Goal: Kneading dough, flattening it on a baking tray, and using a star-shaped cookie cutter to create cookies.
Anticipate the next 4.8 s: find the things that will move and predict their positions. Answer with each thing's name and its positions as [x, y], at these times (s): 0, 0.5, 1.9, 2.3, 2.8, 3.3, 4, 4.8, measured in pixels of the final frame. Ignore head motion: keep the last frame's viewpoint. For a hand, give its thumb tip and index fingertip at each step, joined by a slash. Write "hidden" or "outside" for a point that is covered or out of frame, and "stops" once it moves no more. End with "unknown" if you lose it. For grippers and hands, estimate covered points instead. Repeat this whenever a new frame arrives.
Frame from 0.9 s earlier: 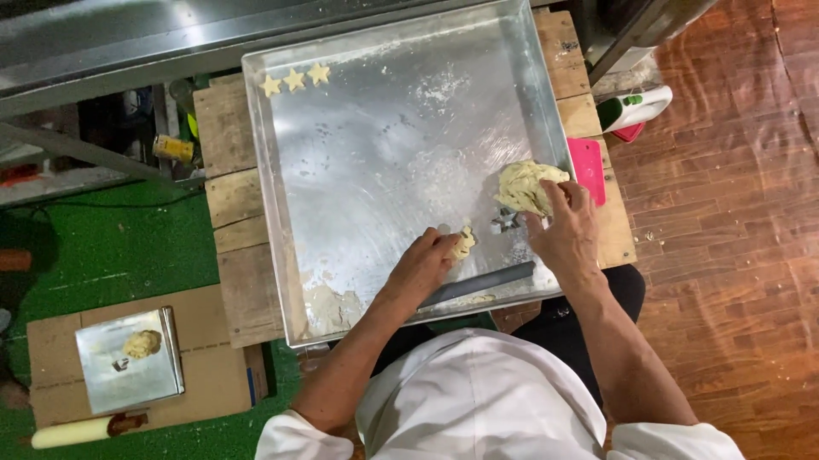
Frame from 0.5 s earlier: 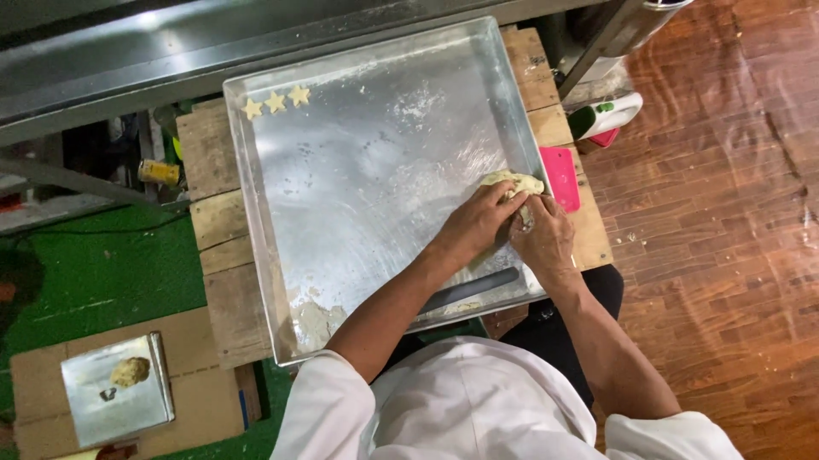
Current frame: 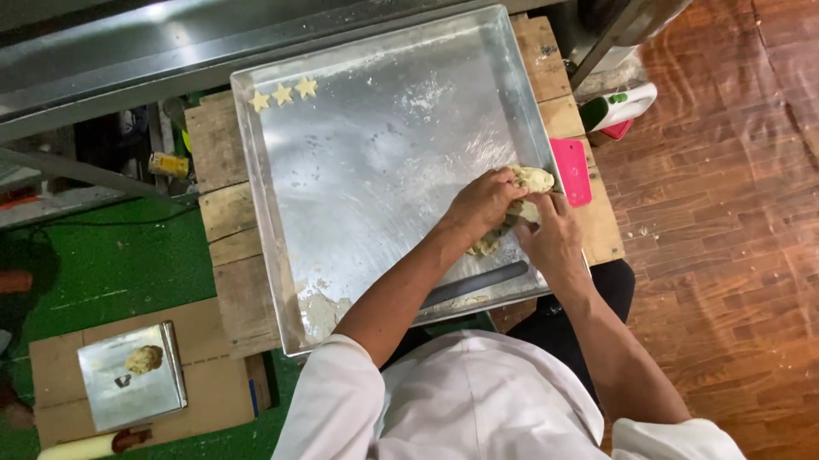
small piece of dough: [485, 243] [485, 243] [459, 229] [444, 238] [425, 248] [406, 248] [406, 255] [366, 229]
left hand: [510, 204]/[519, 201] [515, 206]/[520, 206] [451, 243]/[451, 216] [400, 232]/[410, 229] [416, 235]/[431, 225] [396, 235]/[407, 227] [399, 239]/[407, 256] [355, 233]/[364, 252]
right hand: [523, 223]/[527, 198] [531, 228]/[529, 214] [470, 230]/[467, 208] [427, 261]/[405, 234] [427, 254]/[416, 243] [412, 260]/[398, 235] [412, 257]/[391, 237] [368, 249]/[369, 215]

